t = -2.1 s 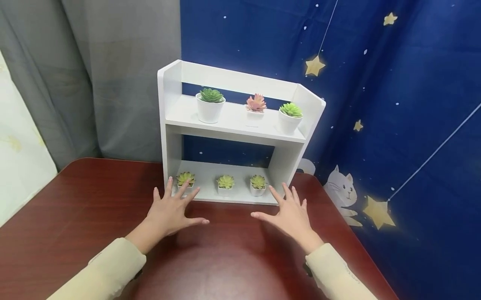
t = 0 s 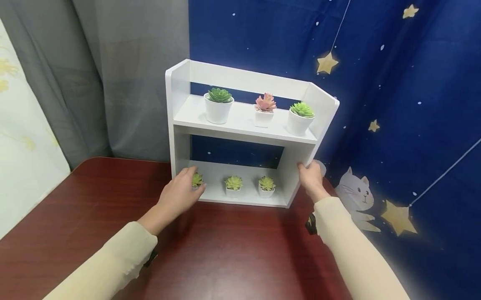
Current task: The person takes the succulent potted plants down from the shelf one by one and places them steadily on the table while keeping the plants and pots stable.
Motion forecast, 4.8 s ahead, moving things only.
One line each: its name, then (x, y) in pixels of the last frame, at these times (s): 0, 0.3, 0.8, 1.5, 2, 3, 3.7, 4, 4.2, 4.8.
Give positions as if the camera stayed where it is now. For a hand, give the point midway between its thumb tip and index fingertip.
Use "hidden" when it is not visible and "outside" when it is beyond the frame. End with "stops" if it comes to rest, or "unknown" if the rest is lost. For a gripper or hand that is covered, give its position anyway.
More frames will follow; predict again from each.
dark green succulent in round white pot: (219, 106) (219, 106) (219, 106) (219, 106) (219, 103) (218, 103) (209, 103) (199, 108) (193, 114) (184, 137)
left hand: (196, 176) (199, 164) (202, 141) (208, 96) (208, 97) (211, 104) (204, 107) (194, 111) (188, 116) (179, 139)

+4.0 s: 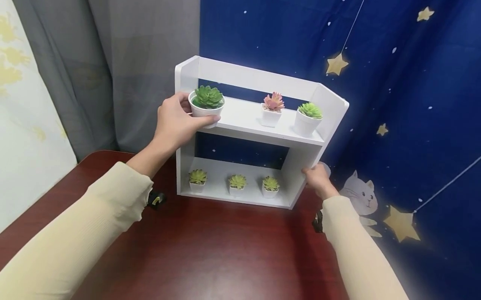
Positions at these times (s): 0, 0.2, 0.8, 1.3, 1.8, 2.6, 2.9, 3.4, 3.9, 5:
dark green succulent in round white pot: (207, 105) (201, 110) (190, 133) (194, 158) (197, 173) (195, 193) (196, 196) (199, 200) (200, 202) (204, 209)
left hand: (202, 108) (196, 113) (187, 135) (190, 162) (192, 177) (189, 196) (189, 199) (191, 205) (193, 205) (201, 195)

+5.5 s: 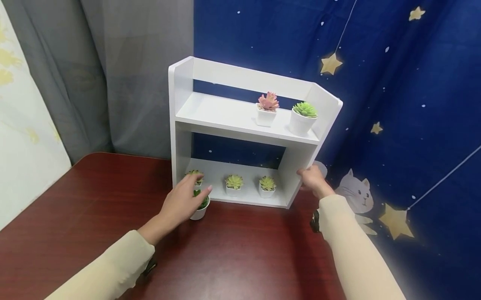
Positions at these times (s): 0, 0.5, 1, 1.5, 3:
left hand: (203, 182) (219, 171) (230, 147) (243, 129) (260, 113)

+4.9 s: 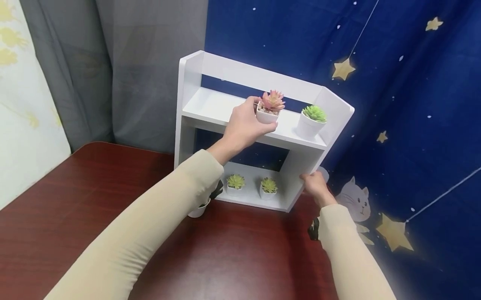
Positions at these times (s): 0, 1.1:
pink succulent in square white pot: (270, 107) (260, 145)
left hand: (265, 111) (255, 147)

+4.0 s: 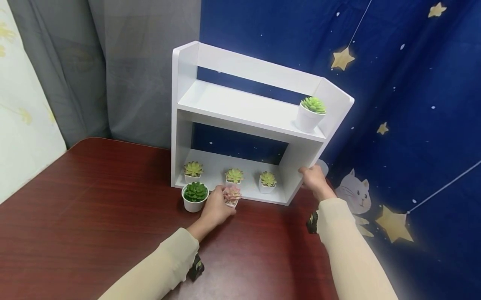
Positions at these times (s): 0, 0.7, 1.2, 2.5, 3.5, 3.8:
left hand: (226, 200) (224, 198) (240, 188) (294, 135) (307, 109) (308, 113)

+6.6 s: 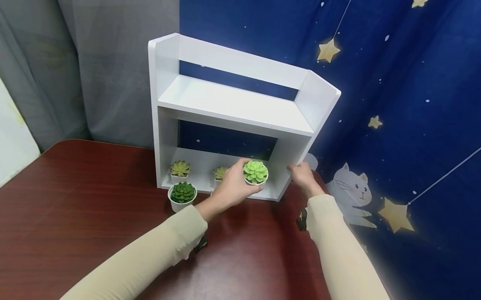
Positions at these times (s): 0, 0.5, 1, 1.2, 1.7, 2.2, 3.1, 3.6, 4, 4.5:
bright green succulent in round white pot: (256, 174) (256, 182) (255, 191) (255, 195) (257, 199) (256, 201) (252, 203) stops
left hand: (253, 174) (252, 183) (249, 192) (249, 194) (250, 197) (250, 200) (237, 174) (204, 162) (177, 162) (173, 168)

